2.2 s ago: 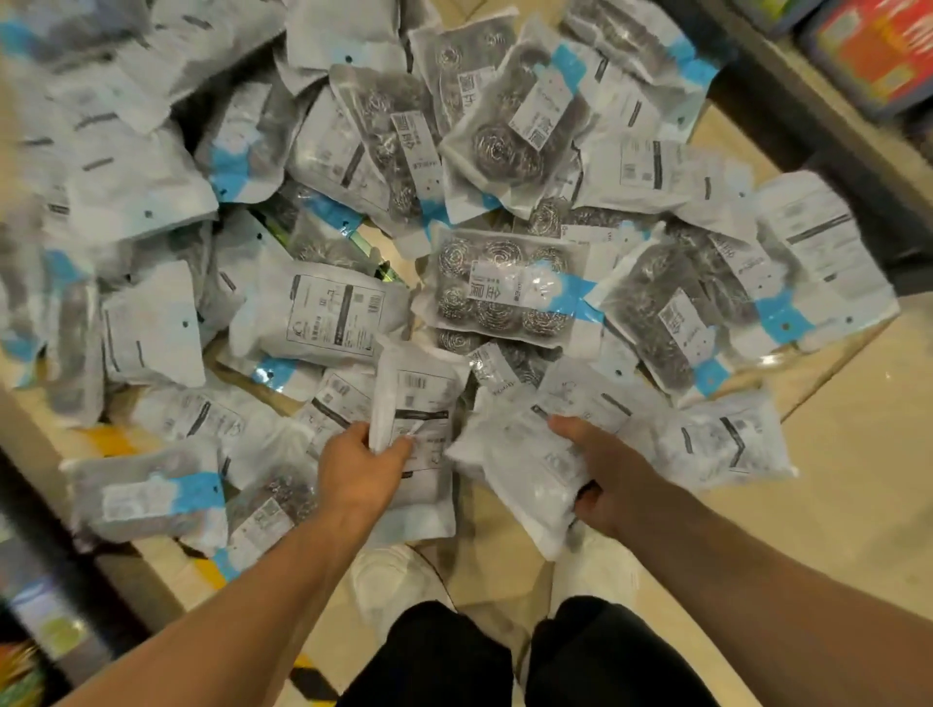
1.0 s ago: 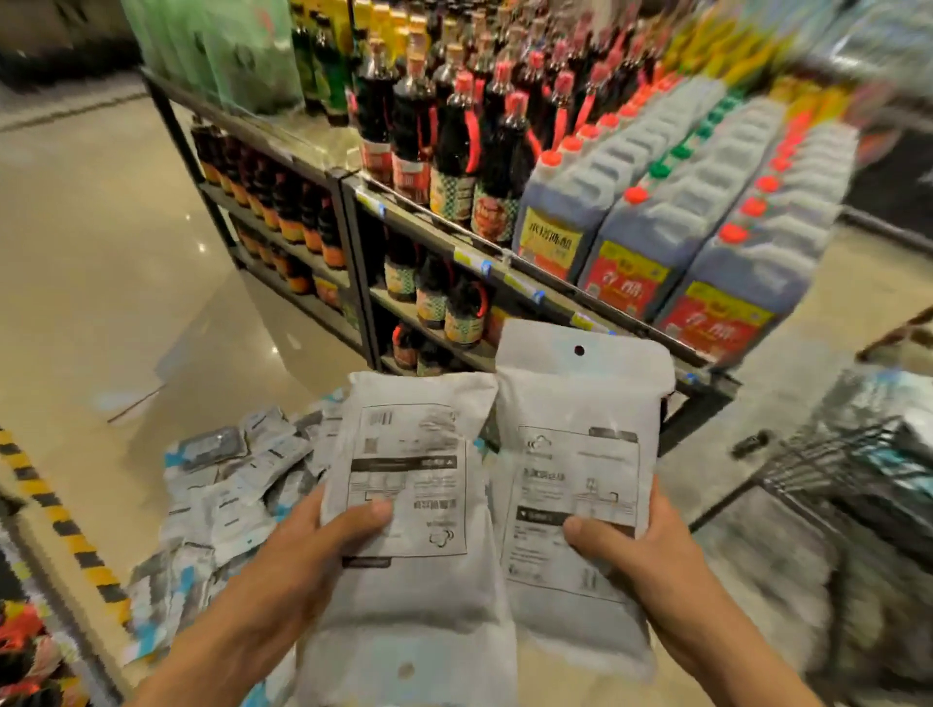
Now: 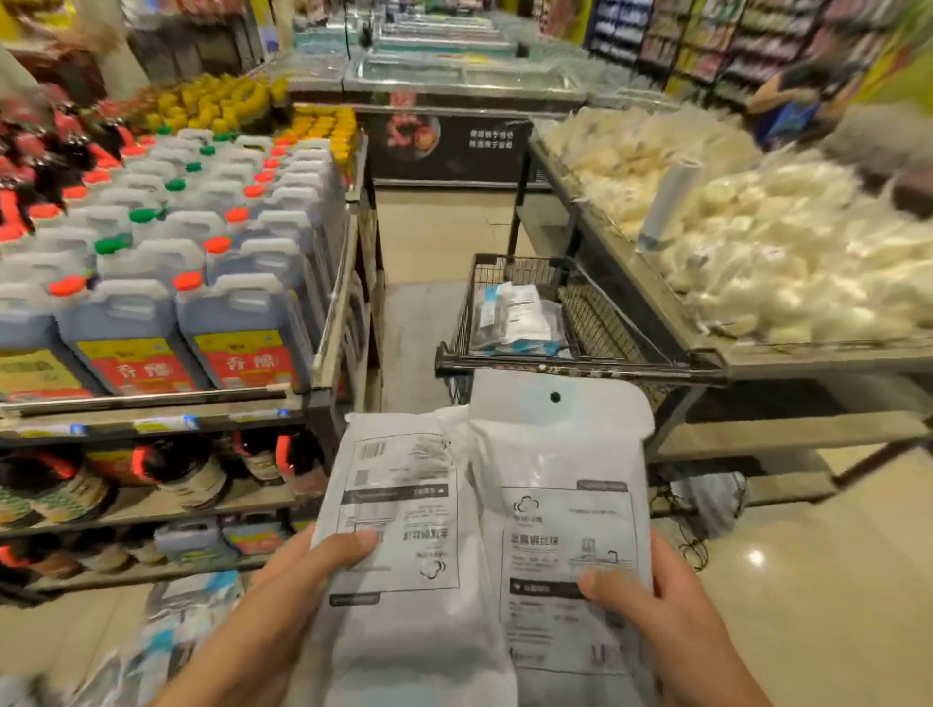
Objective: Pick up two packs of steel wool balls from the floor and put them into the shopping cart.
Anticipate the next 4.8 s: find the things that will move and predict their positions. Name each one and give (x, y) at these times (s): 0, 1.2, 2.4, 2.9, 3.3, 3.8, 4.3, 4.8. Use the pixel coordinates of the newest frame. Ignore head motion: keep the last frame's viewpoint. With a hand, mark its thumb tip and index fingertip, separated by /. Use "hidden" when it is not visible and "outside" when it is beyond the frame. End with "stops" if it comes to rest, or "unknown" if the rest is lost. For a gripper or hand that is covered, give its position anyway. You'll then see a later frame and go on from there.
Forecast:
white steel wool pack: (408, 561) (548, 273) (497, 376) stops
white steel wool pack: (566, 547) (622, 276) (537, 376) (531, 385) stops
left hand: (373, 543)/(391, 508) (537, 259)/(541, 258) (484, 372)/(486, 368) (486, 375)/(485, 368) (482, 378)/(483, 370) (491, 384)/(470, 371) (507, 352)/(497, 357) (527, 301)/(527, 296)
right hand: (564, 597)/(572, 531) (622, 297)/(629, 272) (539, 377)/(538, 374) (533, 385)/(532, 382) (536, 387)/(541, 387) (529, 390)/(538, 391) (552, 345)/(552, 350) (613, 289)/(610, 287)

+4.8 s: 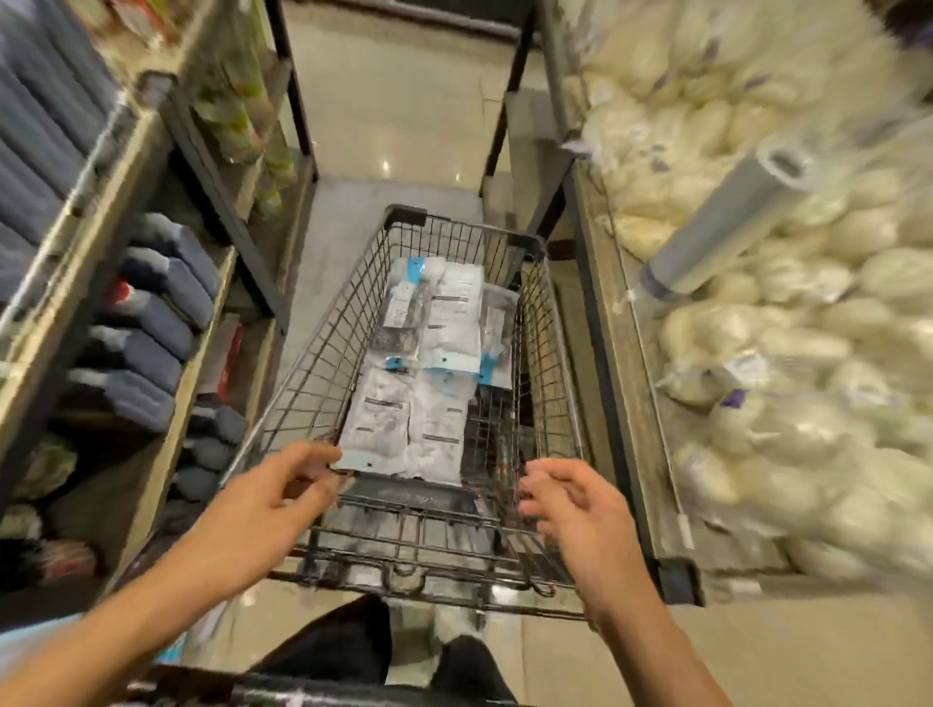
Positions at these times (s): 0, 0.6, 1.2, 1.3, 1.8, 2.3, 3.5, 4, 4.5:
left hand: (338, 481)/(347, 460) (317, 691)/(319, 663) outside outside unknown
right hand: (527, 481)/(521, 477) (565, 557)/(552, 556) outside unknown

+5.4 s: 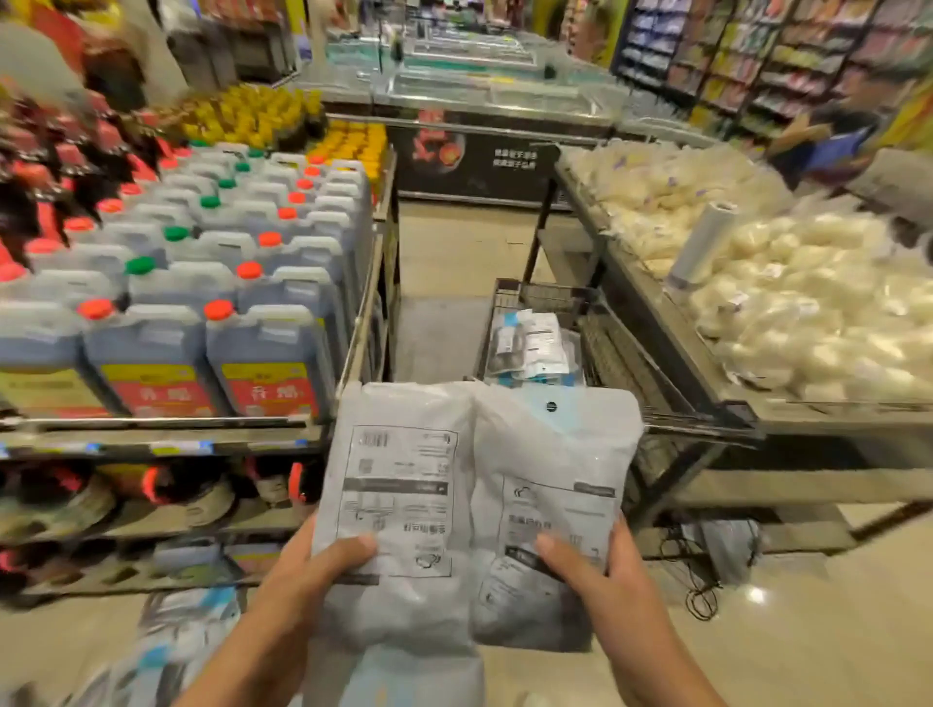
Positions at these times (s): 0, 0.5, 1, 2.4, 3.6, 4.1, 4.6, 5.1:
white steel wool pack: (399, 539) (577, 434) hidden (543, 410) (564, 387) (564, 387) (564, 387) hidden
white steel wool pack: (551, 510) (728, 427) (693, 324) (587, 404) (601, 384) (601, 384) (601, 384) hidden
left hand: (385, 554)/(388, 499) (618, 481)/(565, 429) unknown
right hand: (530, 538)/(560, 492) (734, 472)/(716, 425) (682, 355)/(691, 332) (590, 415)/(590, 415) (615, 364)/(612, 368) (650, 327)/(640, 334) (620, 362)/(615, 374) (503, 583)/(510, 597)

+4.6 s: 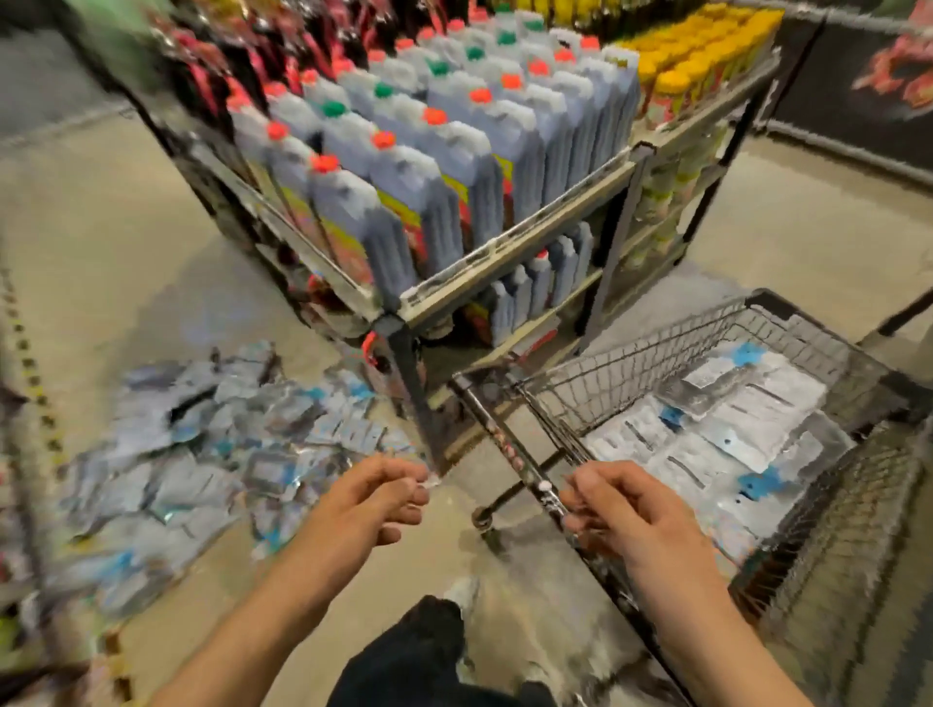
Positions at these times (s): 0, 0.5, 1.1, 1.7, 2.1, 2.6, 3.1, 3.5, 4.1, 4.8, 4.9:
clear and blue steel wool pack: (273, 472) (273, 472) (273, 472) (273, 472) (273, 472) (262, 481) (248, 484) (181, 449) (39, 360) (51, 379) (67, 377)
clear and blue steel wool pack: hidden (333, 494) (333, 494) (333, 494) (333, 494) (330, 495) (317, 482) (257, 438) (142, 365) (108, 442) (124, 454)
left hand: (405, 485)/(424, 483) (15, 677)/(37, 662) outside (56, 514)/(70, 511) (200, 487)/(204, 484) (265, 480)/(271, 489) (248, 488)/(241, 493) (165, 463)/(162, 444) outside/(32, 353) outside/(68, 351) outside/(85, 354)
right hand: (577, 474)/(565, 484) (195, 532)/(195, 549) (51, 554)/(41, 567) (178, 477)/(174, 481) (277, 482)/(277, 483) (322, 490)/(343, 473) (307, 487)/(312, 483) (243, 434)/(262, 422) (117, 372)/(133, 333) (63, 434)/(125, 396) (80, 453)/(135, 412)

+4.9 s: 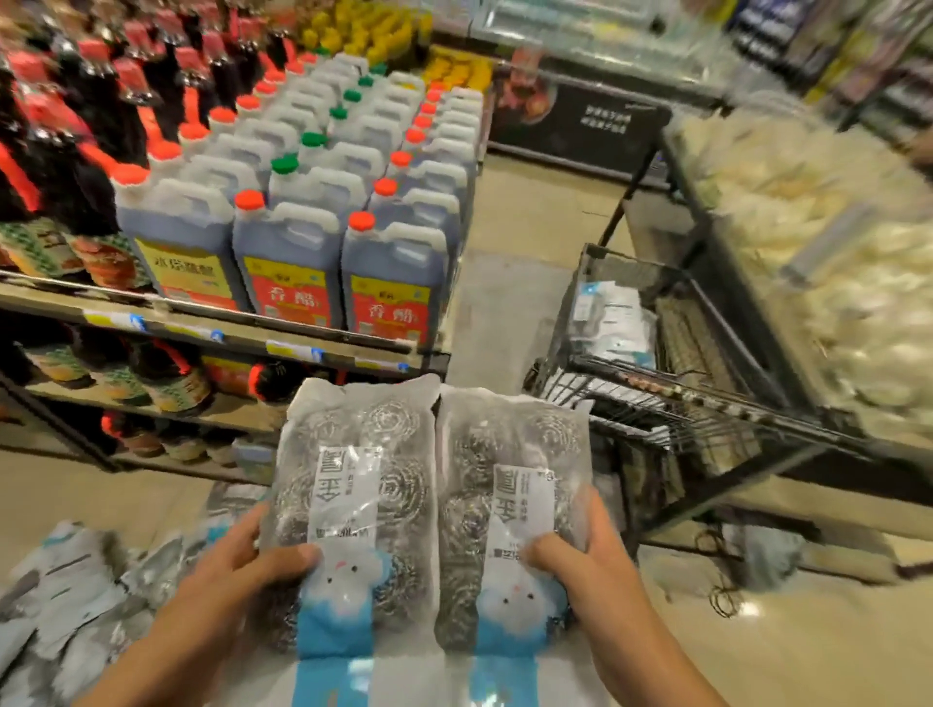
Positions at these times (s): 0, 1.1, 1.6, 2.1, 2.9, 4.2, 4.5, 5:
clear and blue steel wool pack: (350, 539) (710, 328) (676, 309) (619, 352) (582, 372) (589, 368) stops
clear and blue steel wool pack: (513, 542) (802, 370) (750, 330) (672, 361) (621, 385) (649, 365) stops
left hand: (333, 607)/(338, 506) (698, 324)/(697, 304) (668, 307)/(662, 298) (608, 354)/(609, 346) (575, 373)/(565, 362) (649, 335)/(648, 326) (691, 336)/(688, 328) (708, 410)/(701, 406)
right hand: (516, 555)/(527, 485) (809, 377)/(812, 346) (754, 335)/(762, 313) (679, 358)/(682, 349) (626, 384)/(631, 379) (738, 338)/(737, 334) (777, 332)/(775, 329) (848, 327)/(781, 347)

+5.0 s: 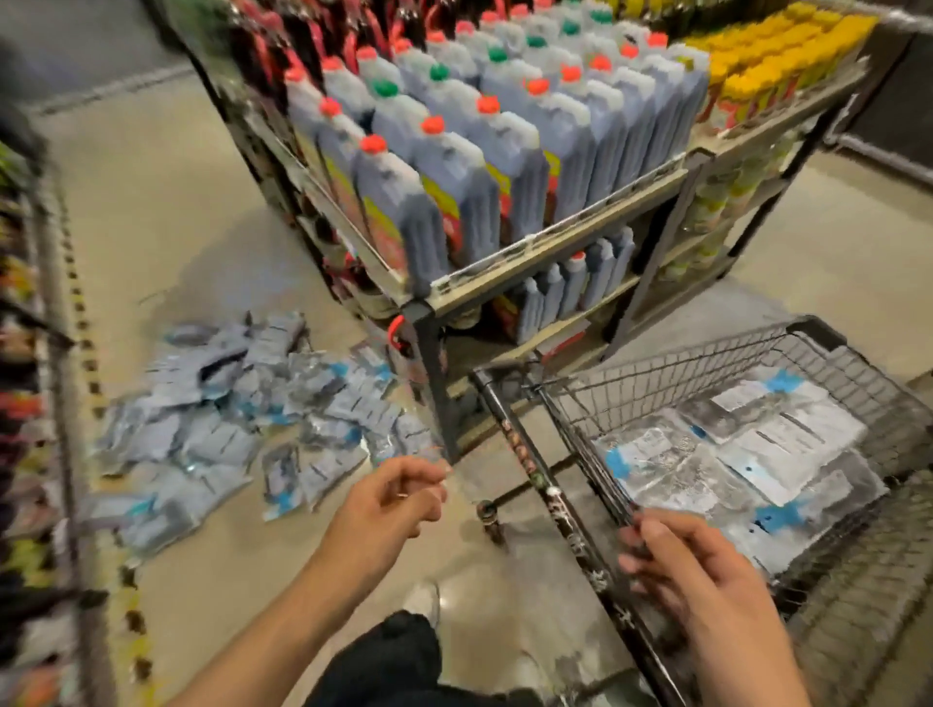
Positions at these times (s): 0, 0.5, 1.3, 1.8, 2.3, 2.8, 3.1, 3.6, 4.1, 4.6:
clear and blue steel wool pack: (281, 480) (281, 480) (281, 480) (281, 480) (274, 488) (283, 502) (249, 513) (178, 454) (133, 395) (132, 362)
white steel wool pack: (329, 472) (329, 472) (329, 472) (329, 472) (329, 472) (326, 477) (313, 487) (241, 420) (202, 351) (169, 376)
left hand: (447, 496)/(446, 485) outside/(4, 582) outside (81, 414)/(85, 408) (250, 468)/(247, 470) (267, 479)/(266, 484) (247, 475)/(245, 475) (158, 402)/(170, 401) (62, 318)/(92, 333) outside/(61, 301)
right hand: (654, 544)/(629, 521) (189, 448)/(183, 456) (85, 397)/(83, 405) (168, 394)/(164, 398) (288, 466)/(295, 470) (303, 471)/(308, 479) (285, 469)/(306, 481) (206, 405)/(225, 402) (129, 338)/(159, 327) (62, 362)/(106, 344)

